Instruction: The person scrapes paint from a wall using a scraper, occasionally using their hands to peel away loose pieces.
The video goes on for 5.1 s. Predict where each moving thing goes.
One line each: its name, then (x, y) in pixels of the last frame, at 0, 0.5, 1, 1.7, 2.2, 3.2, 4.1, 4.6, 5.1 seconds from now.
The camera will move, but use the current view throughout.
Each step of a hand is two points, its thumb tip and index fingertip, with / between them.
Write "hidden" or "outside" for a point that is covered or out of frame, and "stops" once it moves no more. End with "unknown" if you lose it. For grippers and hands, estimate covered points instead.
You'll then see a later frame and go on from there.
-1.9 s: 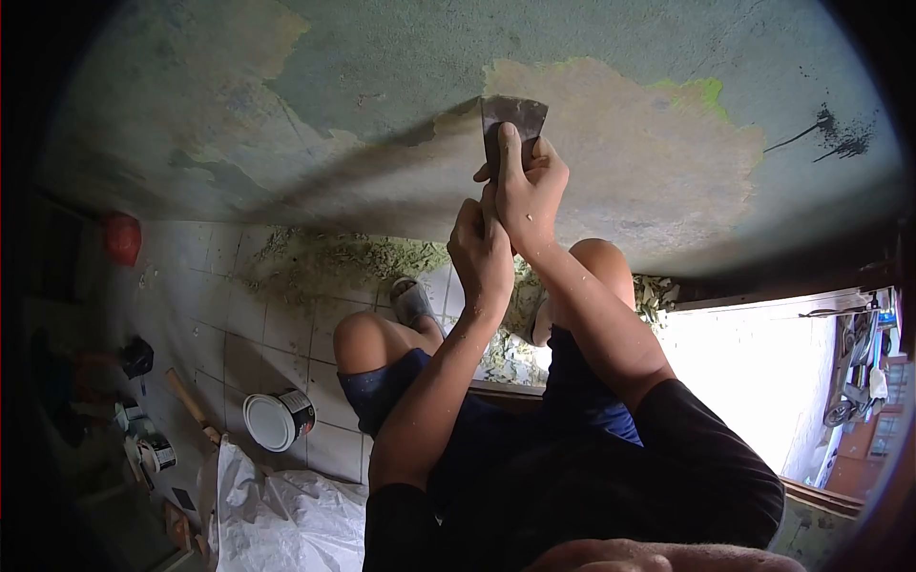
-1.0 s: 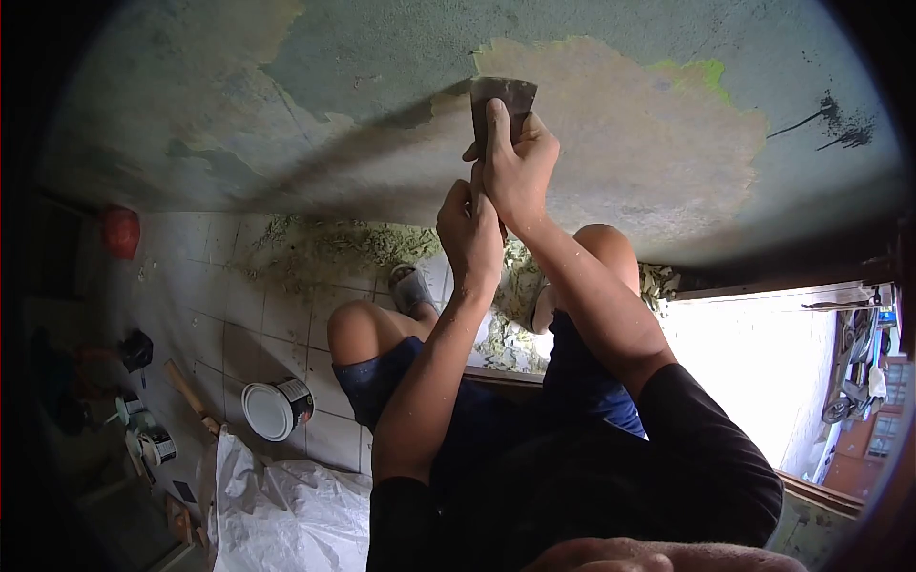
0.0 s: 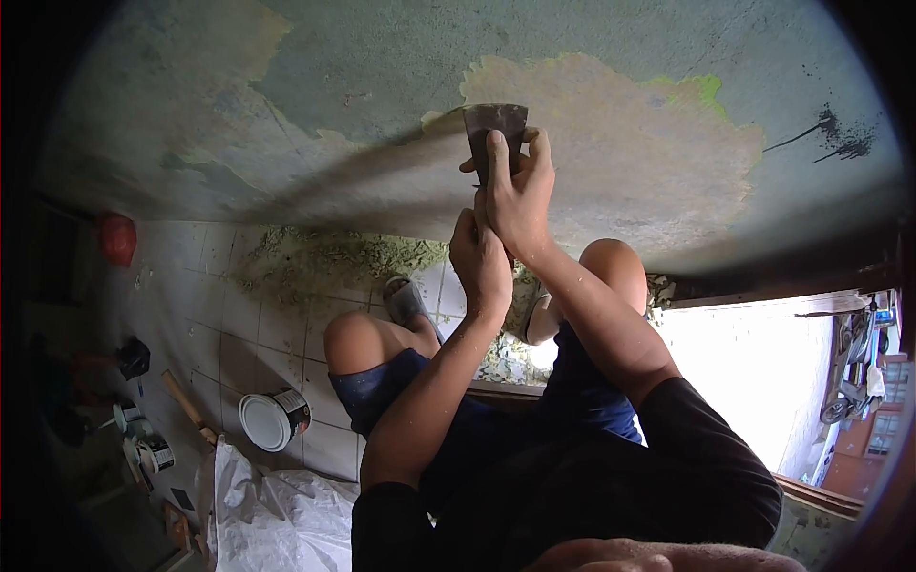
metal paint scraper: (494, 154) (489, 149) (477, 97) (537, 279) (567, 256) (599, 268) (589, 268) (575, 264) (563, 262)
left hand: (476, 201)/(493, 222) (476, 201)/(489, 225) (452, 153)/(472, 164) (518, 248)/(484, 256) (552, 227)/(540, 229) (699, 232)/(732, 214) (657, 211)/(692, 163) unknown
right hand: (494, 133)/(503, 138) (489, 127)/(498, 136) (480, 80)/(483, 95) (559, 299)/(540, 283) (566, 289)/(557, 259) (595, 276)/(592, 267) (585, 270)/(576, 274) (569, 268)/(566, 277) (555, 268)/(550, 273)

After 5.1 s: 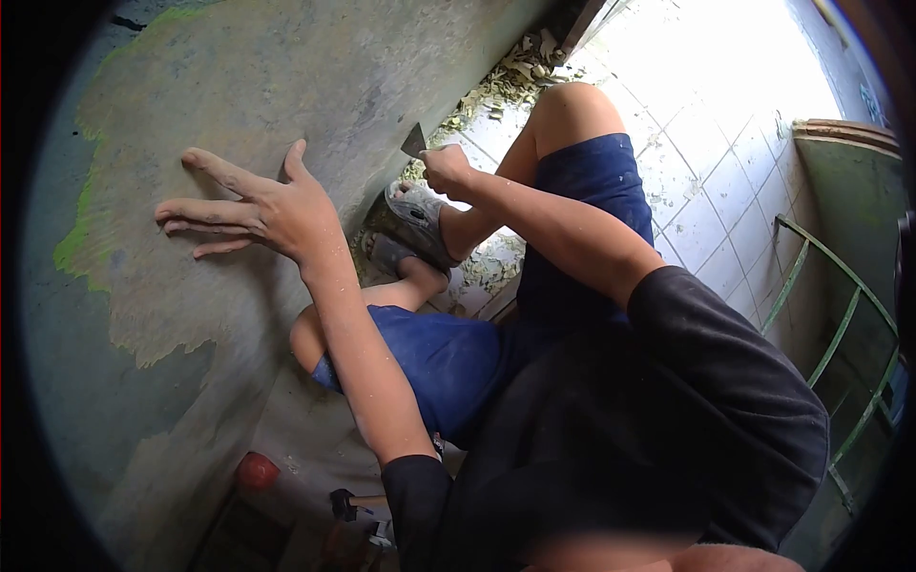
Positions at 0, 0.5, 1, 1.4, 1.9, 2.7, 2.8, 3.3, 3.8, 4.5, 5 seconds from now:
metal paint scraper: (421, 152) (425, 146) (429, 142) (424, 146) (427, 143) (439, 134) (438, 134) (442, 129) (444, 127) (450, 122) (453, 119)
left hand: (301, 138)/(190, 148) (325, 119)/(226, 106) (327, 115)/(224, 103) unknown
right hand: (422, 164)/(423, 173) (426, 155)/(427, 171) (429, 149)/(427, 162) (430, 147)/(430, 164) (434, 147)/(437, 166) (441, 141)/(444, 160) (440, 138)/(444, 158) (444, 135)/(447, 156) (445, 137)/(449, 154) (451, 128)/(454, 140) (450, 127)/(455, 137)

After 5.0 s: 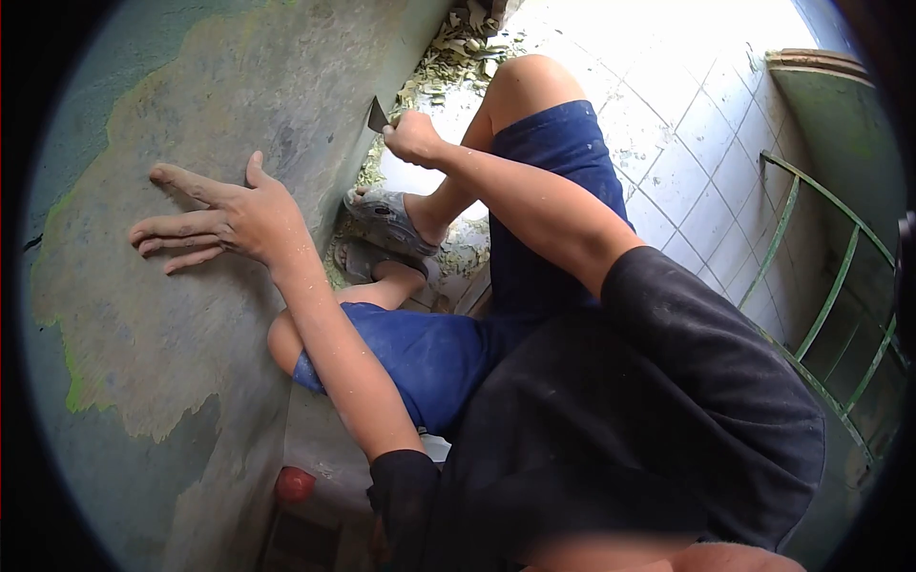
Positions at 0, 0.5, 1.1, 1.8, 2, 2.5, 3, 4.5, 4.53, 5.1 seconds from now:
metal paint scraper: (384, 124) (385, 120) (381, 121) (390, 108) (391, 106) (395, 101) (399, 97) (403, 84) (401, 85) (396, 84)
right hand: (381, 134)/(391, 141) (387, 132)/(395, 142) (384, 128)/(394, 135) (391, 117)/(399, 126) (391, 113)/(401, 122) (393, 111)/(402, 119) (396, 105)/(409, 113) (401, 93)/(413, 102) stops

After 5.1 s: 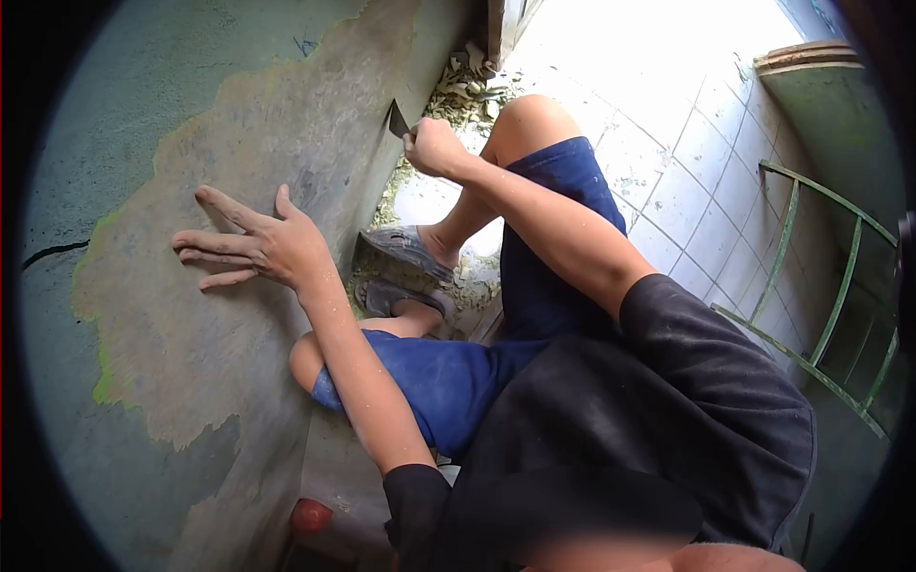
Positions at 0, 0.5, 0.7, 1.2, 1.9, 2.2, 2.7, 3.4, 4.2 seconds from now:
metal paint scraper: (404, 130) (406, 126) (406, 124) (413, 123) (406, 141) (410, 126) (405, 123) (350, 109) (337, 112)
right hand: (408, 133)/(419, 141) (410, 129)/(422, 137) (411, 130)/(422, 138) (414, 133)/(426, 145) (408, 148)/(416, 159) (410, 133)/(418, 143) (407, 129)/(415, 139) (366, 155)/(356, 116) (360, 153)/(348, 112)

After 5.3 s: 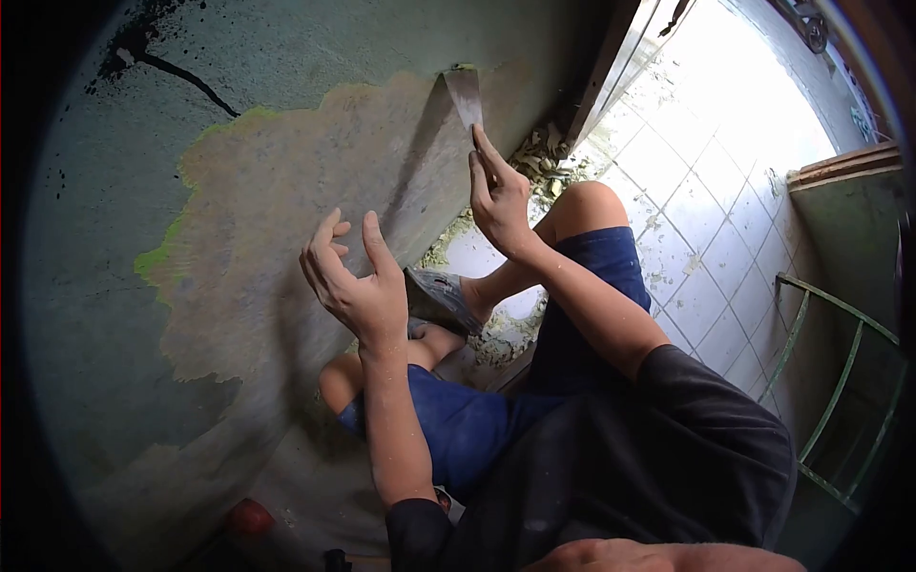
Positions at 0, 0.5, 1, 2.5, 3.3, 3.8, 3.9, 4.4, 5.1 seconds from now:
metal paint scraper: (472, 120) (477, 113) (483, 110) (491, 118) (486, 116) (471, 131) (502, 78) (466, 126) (454, 122)
left hand: (371, 218)/(338, 212) (377, 209)/(346, 201) (392, 192)/(360, 184) (395, 199)/(366, 189) (405, 188)/(375, 176) (396, 200)/(364, 191) (396, 204)/(365, 195) (402, 196)/(370, 186) (390, 208)/(360, 198)
right hand: (475, 168)/(479, 134) (476, 158)/(482, 122) (483, 155)/(487, 124) (502, 139)/(505, 115) (495, 142)/(498, 114) (486, 149)/(490, 118) (496, 124)/(503, 96) (469, 171)/(471, 133) (457, 175)/(460, 133)

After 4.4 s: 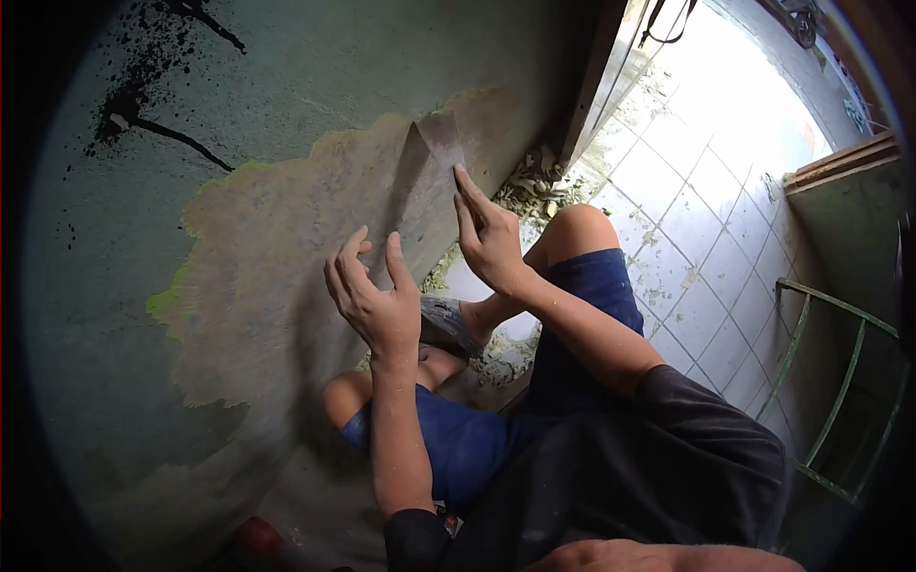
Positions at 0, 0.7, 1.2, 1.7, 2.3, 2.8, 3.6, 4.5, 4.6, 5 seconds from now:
metal paint scraper: (454, 162) (441, 159) (454, 132) (450, 153) (441, 187) (431, 187) (424, 182) (436, 157) (439, 160) (444, 157)
right hand: (459, 206)/(459, 169) (446, 211)/(447, 170) (450, 190)/(456, 150) (453, 201)/(455, 163) (453, 209)/(455, 174) (444, 222)/(443, 180) (433, 217)/(430, 174) (445, 208)/(444, 166) (443, 202)/(443, 160) (450, 194)/(453, 155)

